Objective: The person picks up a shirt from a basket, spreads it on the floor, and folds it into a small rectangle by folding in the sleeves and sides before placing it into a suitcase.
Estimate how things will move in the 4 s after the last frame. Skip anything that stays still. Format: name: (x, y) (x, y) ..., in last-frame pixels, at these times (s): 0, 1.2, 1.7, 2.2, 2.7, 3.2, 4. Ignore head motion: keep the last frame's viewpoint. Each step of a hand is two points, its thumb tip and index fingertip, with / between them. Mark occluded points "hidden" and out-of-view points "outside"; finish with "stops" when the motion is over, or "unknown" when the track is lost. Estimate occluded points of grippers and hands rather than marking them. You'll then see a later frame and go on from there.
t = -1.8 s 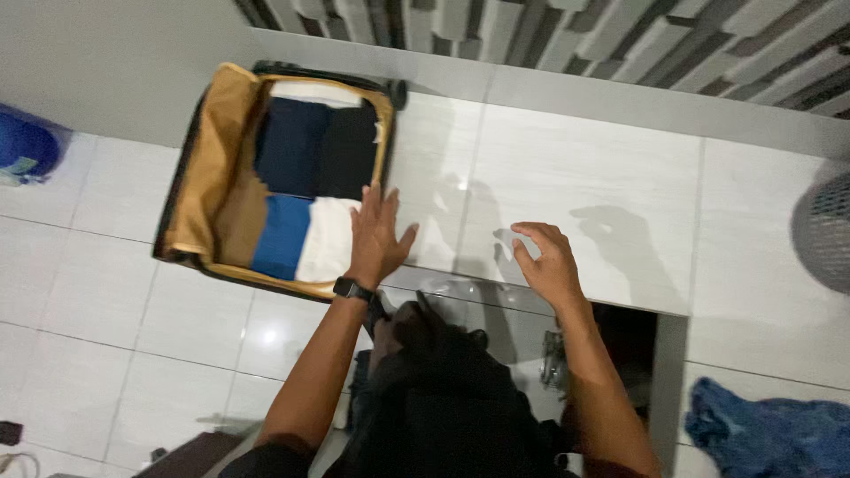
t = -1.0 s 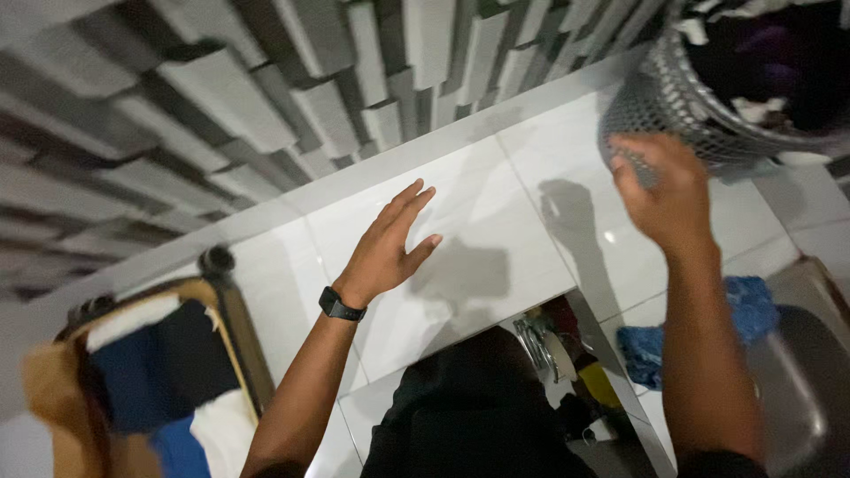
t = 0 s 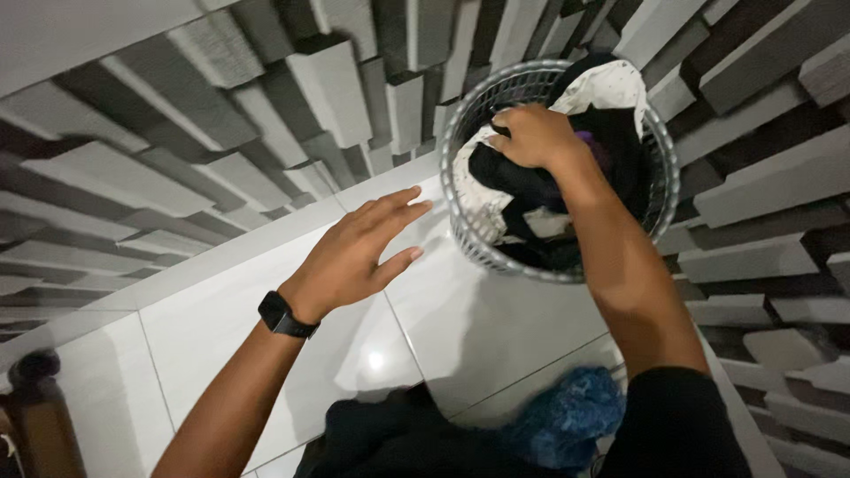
white speckled polo shirt with black collar: (545, 126) (503, 137) (662, 218) (467, 145) (52, 93) outside outside
left hand: (420, 255)/(428, 204) outside (490, 139)/(447, 48) unknown
right hand: (492, 143)/(499, 125) (620, 112)/(631, 77) outside unknown

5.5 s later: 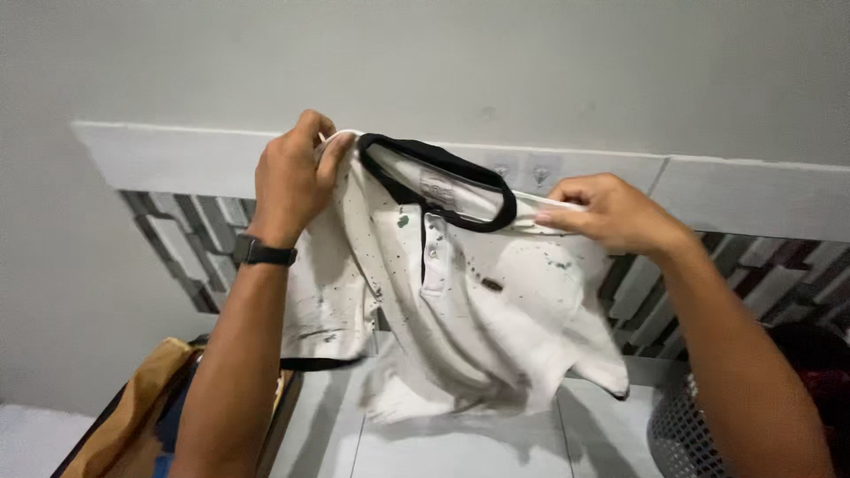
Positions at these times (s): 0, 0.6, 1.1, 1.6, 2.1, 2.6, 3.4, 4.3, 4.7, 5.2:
white speckled polo shirt with black collar: (458, 292) (440, 301) (445, 290) (523, 335) (498, 384) (495, 373) (474, 412) (478, 416) (488, 416) (488, 428)
left hand: (356, 145)/(335, 142) (337, 150)/(328, 147) (341, 147)/(331, 152) (539, 299)/(536, 312) (418, 394)/(432, 406) (355, 409)/(351, 418) (325, 421)/(323, 428) (387, 420)/(368, 402) (453, 394)/(439, 373) (438, 365)/(430, 353)
right hand: (551, 210)/(553, 215) (574, 177)/(571, 182) (576, 187)/(574, 183) (628, 155)/(628, 161) (512, 200)/(516, 197) (396, 316)/(391, 299) (490, 434)/(499, 412) (599, 457)/(610, 439) (556, 414)/(563, 396) (547, 404)/(553, 383)

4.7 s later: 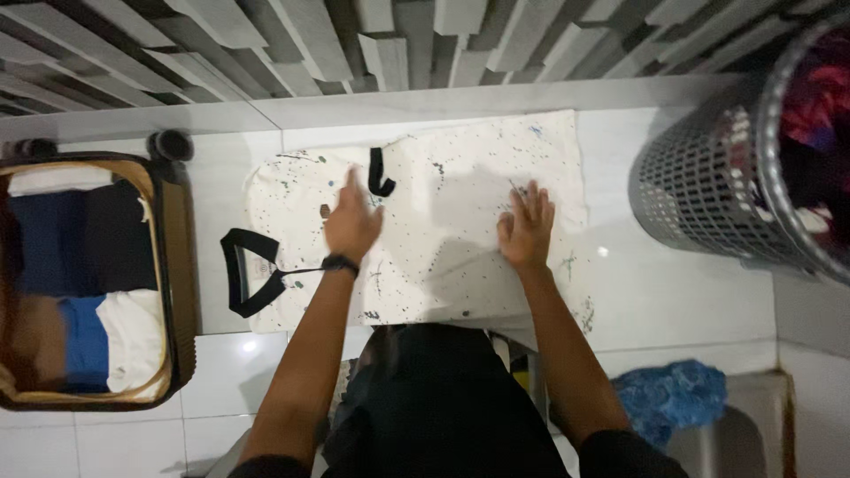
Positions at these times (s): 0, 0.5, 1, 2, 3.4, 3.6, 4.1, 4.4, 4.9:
left hand: (377, 207)/(352, 178) (349, 173)/(333, 159) (380, 186)/(355, 155) (298, 206)/(250, 189) (289, 214)/(256, 189) (311, 211)/(280, 186) (365, 233)/(343, 201) (392, 251)/(373, 218) (436, 256)/(415, 225)
right hand: (508, 215)/(518, 192) (498, 206)/(510, 180) (547, 163)/(555, 140) (429, 225)/(428, 198) (440, 214)/(458, 186) (463, 243)/(484, 213) (479, 241)/(495, 215) (542, 221)/(552, 192) (510, 253)/(512, 226)

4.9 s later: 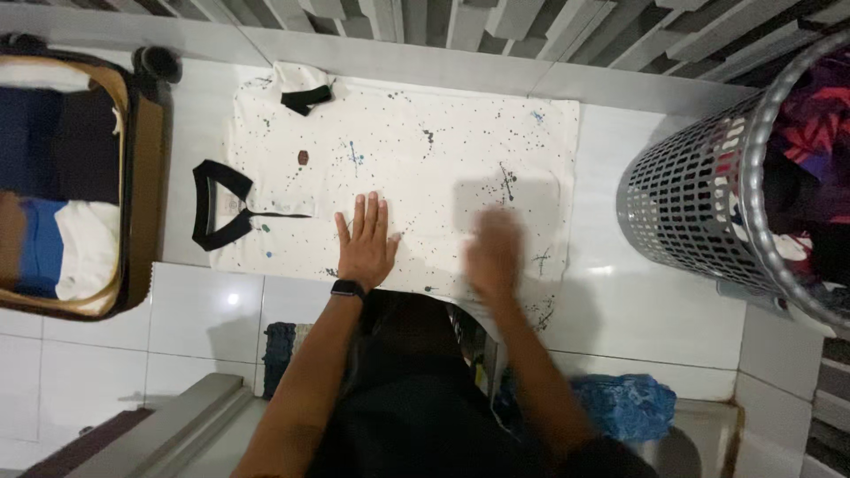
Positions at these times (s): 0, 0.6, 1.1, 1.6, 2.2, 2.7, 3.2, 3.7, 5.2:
white speckled polo shirt with black collar: (401, 193) (401, 193) (401, 193) (401, 193) (401, 193) (399, 181) (403, 193) (402, 203) (402, 234)
left hand: (400, 235)/(383, 199) (316, 263)/(298, 230) (241, 259)/(194, 236) (295, 225)/(260, 200) (349, 140)/(317, 114) (303, 99)/(257, 73) (275, 79)/(259, 58) (267, 207)/(242, 176) (266, 257)/(246, 254)
right hand: (479, 244)/(486, 217) (482, 257)/(499, 234) (447, 250)/(465, 220) (408, 227)/(420, 201) (522, 133)/(545, 104) (537, 106)/(540, 85) (540, 116)/(544, 112) (558, 206)/(564, 194) (558, 268)/(553, 259)

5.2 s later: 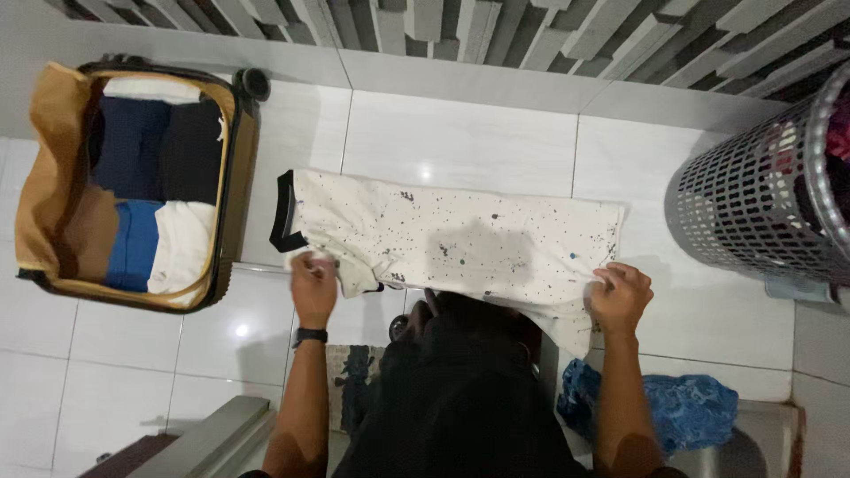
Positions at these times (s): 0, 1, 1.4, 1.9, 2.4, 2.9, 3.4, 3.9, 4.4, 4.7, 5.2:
left hand: (331, 259)/(313, 255) (301, 195)/(301, 179) (315, 183)/(295, 170) (318, 192)/(287, 180) (315, 212)/(290, 199) (449, 232)/(439, 201) (480, 229)/(468, 193) (476, 230)/(483, 196) (516, 236)/(510, 200) (492, 221)/(472, 188) (443, 211)/(415, 183)
right hand: (602, 283)/(596, 274) (631, 225)/(634, 221) (624, 212)/(638, 207) (623, 233)/(654, 222) (621, 248)/(647, 236) (582, 234)/(591, 222) (559, 218)/(595, 193) (513, 223)/(528, 192) (555, 226)/(571, 201) (599, 213)/(615, 191) (530, 216)/(541, 192)

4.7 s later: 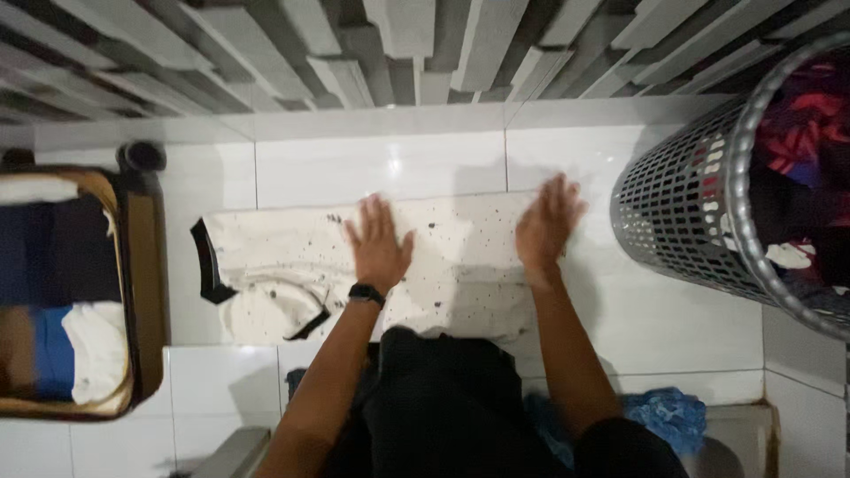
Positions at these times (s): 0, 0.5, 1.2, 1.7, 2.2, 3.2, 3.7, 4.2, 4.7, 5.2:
left hand: (414, 231)/(386, 198) (358, 231)/(322, 204) (268, 242)/(228, 221) (173, 240)/(156, 219) (161, 227)/(168, 214) (254, 249)/(218, 214) (333, 237)/(307, 204) (335, 233)/(309, 202) (340, 230)/(314, 201) (342, 230)/(316, 202)
right hand: (527, 201)/(539, 175) (454, 218)/(461, 190) (442, 223)/(455, 197) (359, 249)/(369, 215) (358, 247)/(370, 212) (362, 240)/(378, 204) (426, 223)/(450, 189) (504, 211)/(521, 179) (542, 185)/(555, 187) (544, 179)/(552, 184)

